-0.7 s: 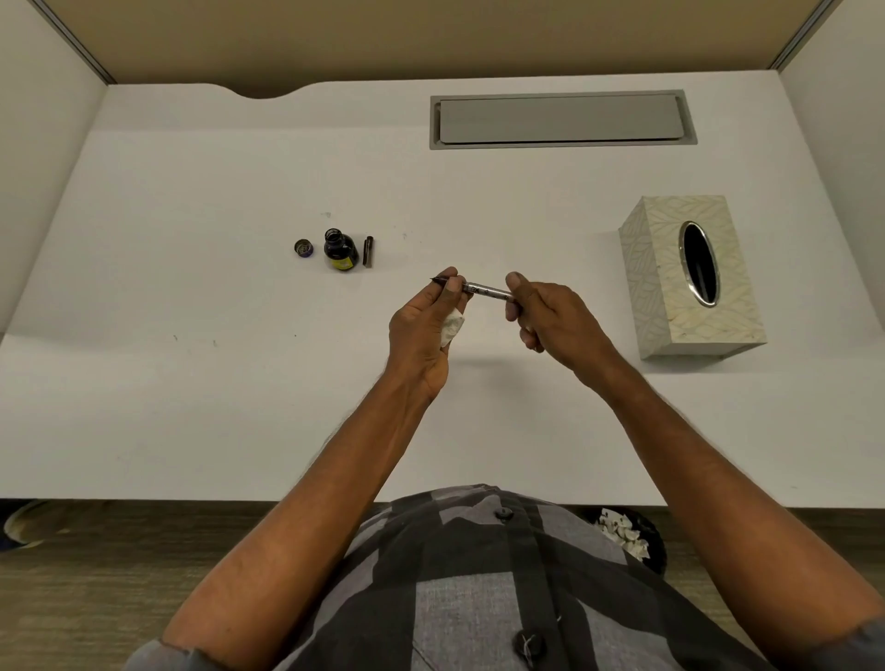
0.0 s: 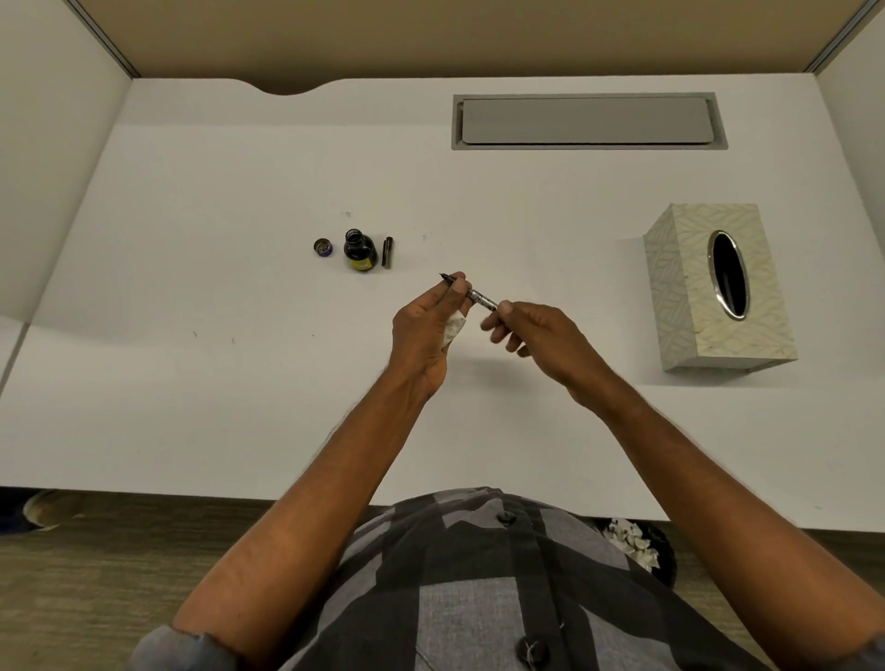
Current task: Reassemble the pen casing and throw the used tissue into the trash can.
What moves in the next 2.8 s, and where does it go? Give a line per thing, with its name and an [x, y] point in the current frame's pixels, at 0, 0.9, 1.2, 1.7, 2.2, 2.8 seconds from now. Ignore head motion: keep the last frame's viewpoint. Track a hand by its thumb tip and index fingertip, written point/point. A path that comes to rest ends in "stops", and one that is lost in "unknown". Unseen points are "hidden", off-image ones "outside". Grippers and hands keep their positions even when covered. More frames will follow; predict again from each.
silver fountain pen with black nib section: [478, 297] [430, 274] stops
crumpled white tissue: [452, 329] [416, 295] [427, 303] [451, 320] [477, 339] [678, 566]
left hand: [465, 291]/[465, 284] [422, 271]/[422, 266] [417, 268]/[416, 263] [400, 259]/[407, 260] [469, 320]/[491, 324] [679, 564]/[676, 560]
right hand: [500, 306]/[488, 328] [430, 284]/[432, 269] [424, 281]/[426, 269] [427, 267]/[430, 260] [471, 351]/[485, 333] [672, 581]/[699, 560]

